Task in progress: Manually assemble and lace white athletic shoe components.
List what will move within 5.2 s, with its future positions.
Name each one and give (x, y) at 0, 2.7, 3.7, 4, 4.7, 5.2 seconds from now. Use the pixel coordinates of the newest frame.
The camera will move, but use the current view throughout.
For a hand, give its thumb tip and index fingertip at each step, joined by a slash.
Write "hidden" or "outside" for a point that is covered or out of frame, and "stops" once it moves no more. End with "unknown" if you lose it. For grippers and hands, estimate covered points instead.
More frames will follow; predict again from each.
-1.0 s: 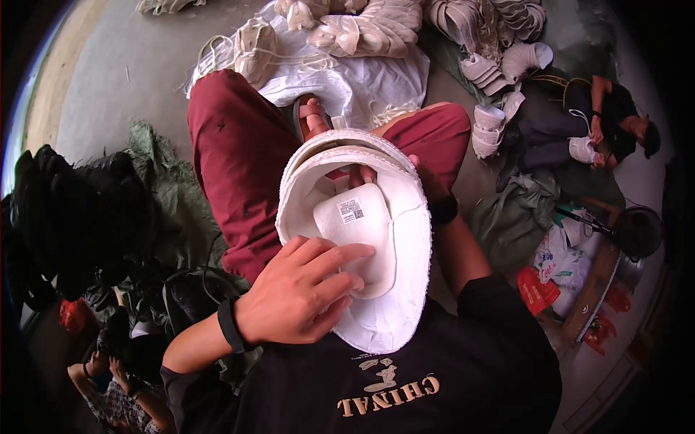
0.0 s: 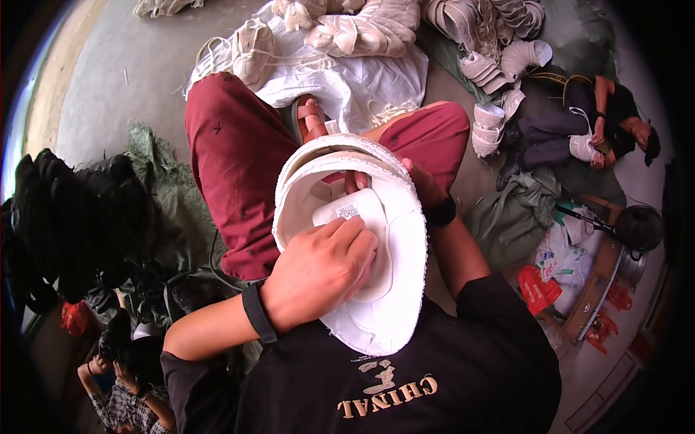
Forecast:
white shoe upper: (356, 244) hidden (340, 264) (343, 258) (344, 255) (347, 254)
white shoe upper: hidden hidden (320, 151) (329, 147) stops
left hand: (365, 253)/(367, 247) (160, 192)/(173, 199) (324, 269)/(317, 210) (338, 371)/(343, 342) (362, 338)/(355, 297) (371, 309)/(340, 250)

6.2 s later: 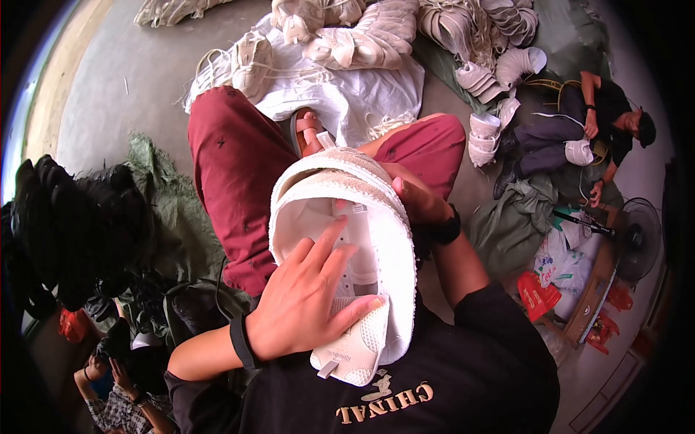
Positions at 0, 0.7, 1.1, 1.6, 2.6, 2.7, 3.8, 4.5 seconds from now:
left hand: (373, 303)/(356, 248) (375, 307)/(351, 243) (371, 307)/(354, 248) (375, 313)/(372, 281) (373, 314)/(358, 281) (372, 315)/(357, 282) (371, 317)/(361, 286) (379, 314)/(369, 270)
right hand: (408, 180)/(340, 171) (405, 182)/(339, 165) (407, 182)/(339, 162) (408, 171)/(339, 167) (395, 173)/(338, 180) (394, 172)/(338, 179) (393, 175)/(343, 184) (394, 180)/(347, 190)

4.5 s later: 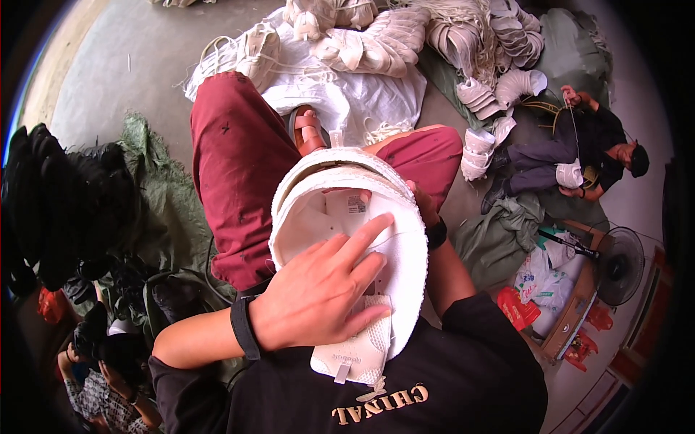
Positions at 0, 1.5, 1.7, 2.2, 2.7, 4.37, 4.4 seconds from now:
white shoe upper: (352, 258) (353, 262) (353, 261) (354, 260) (347, 261) (415, 258) (417, 261)
white shoe upper: (341, 155) (347, 159) (348, 157) (353, 158) (382, 165) (485, 66) (485, 63)
left hand: (388, 309)/(380, 264) (365, 298)/(351, 221) (378, 286)/(346, 205) (384, 347)/(378, 281) (382, 360)/(364, 294) (431, 351)/(427, 294) (431, 351)/(425, 295)
right hand: (406, 179)/(356, 185) (409, 172)/(365, 185) (408, 167)/(367, 187) (411, 175)/(371, 191) (420, 169)/(380, 185) (544, 115)/(534, 87) (546, 112)/(535, 84)

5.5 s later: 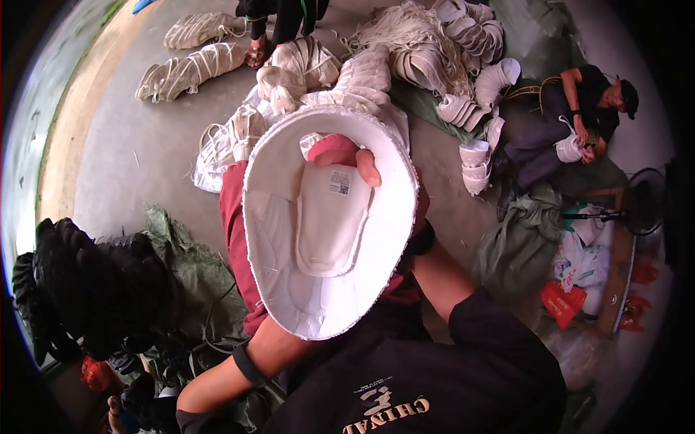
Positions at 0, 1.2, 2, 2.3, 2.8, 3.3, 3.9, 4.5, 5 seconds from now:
white shoe upper: hidden (318, 164) (308, 180) (301, 184) (298, 192) (304, 186) (279, 207) (256, 224) (244, 234)
white shoe upper: (330, 222) (309, 245) (300, 257) (295, 256) (296, 260) (306, 268) (285, 283) (274, 295) (268, 300)
left hand: (346, 341)/(348, 303) (343, 314)/(338, 292) (321, 293)/(325, 282) (322, 290)/(325, 283) (321, 291)/(318, 288) (192, 282)/(207, 293) (258, 317)/(258, 311) (303, 284)/(303, 274) (296, 282)/(299, 282)
right hand: (417, 149)/(373, 172) (383, 201)/(350, 224) (370, 223)/(328, 227) (356, 237)/(308, 212) (353, 243)/(306, 215) (372, 210)/(340, 237) (341, 232)/(315, 257) (318, 252)/(277, 242) (302, 266)/(267, 250)

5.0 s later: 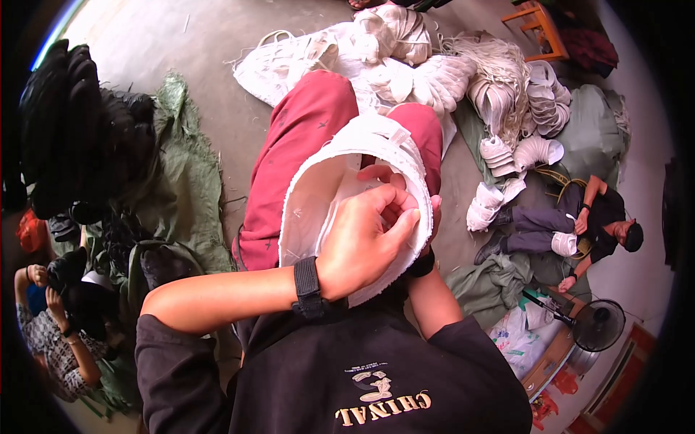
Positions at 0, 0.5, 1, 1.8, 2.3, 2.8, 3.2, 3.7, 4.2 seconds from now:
white shoe upper: (380, 126) (383, 127) (375, 121) (363, 123) (362, 123) (374, 122) (378, 119) (378, 123) (381, 126)
white shoe upper: (355, 217) (367, 220) (351, 220) (339, 227) (338, 227) (347, 223) stops
left hand: (414, 211)/(410, 213) (346, 222)/(348, 227) (205, 173)/(209, 184) (203, 181)/(211, 172) (206, 180)/(207, 178) (205, 172)/(211, 179) (244, 194)/(247, 202) (322, 209)/(322, 190) (323, 196)/(319, 192)
right hand: (458, 194)/(376, 160) (452, 194)/(410, 206) (448, 190)/(400, 203) (443, 195)/(394, 211) (444, 197)/(395, 212) (449, 189)/(401, 210) (444, 184)/(400, 201) (439, 196)/(397, 208) (434, 208)/(370, 174)

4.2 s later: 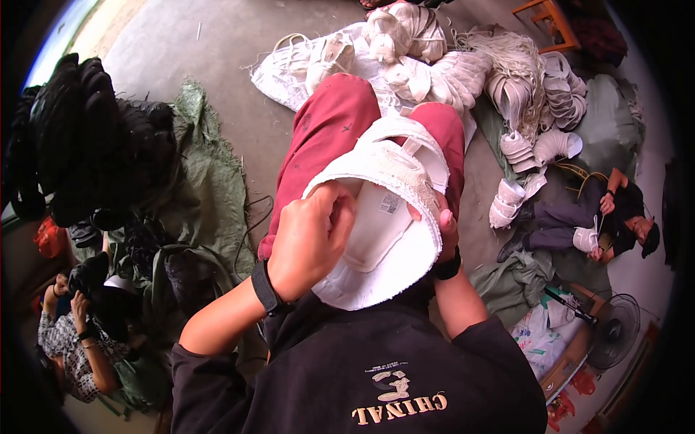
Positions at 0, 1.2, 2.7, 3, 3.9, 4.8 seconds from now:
white shoe upper: (404, 137) (395, 137) (408, 141) (413, 141) (419, 148) (423, 146)
white shoe upper: (374, 226) (360, 231) (370, 226) (372, 224) (372, 219) (371, 218)
left hand: (351, 204)/(347, 200) (239, 195)/(256, 191) (343, 229)/(351, 206) (343, 219)/(346, 197) (356, 283)/(356, 272) (373, 253)/(374, 221)
right hand: (455, 216)/(394, 182) (448, 208)/(414, 221) (448, 190)/(395, 151) (449, 186)/(400, 150) (447, 186)/(393, 150) (446, 188)/(397, 154)

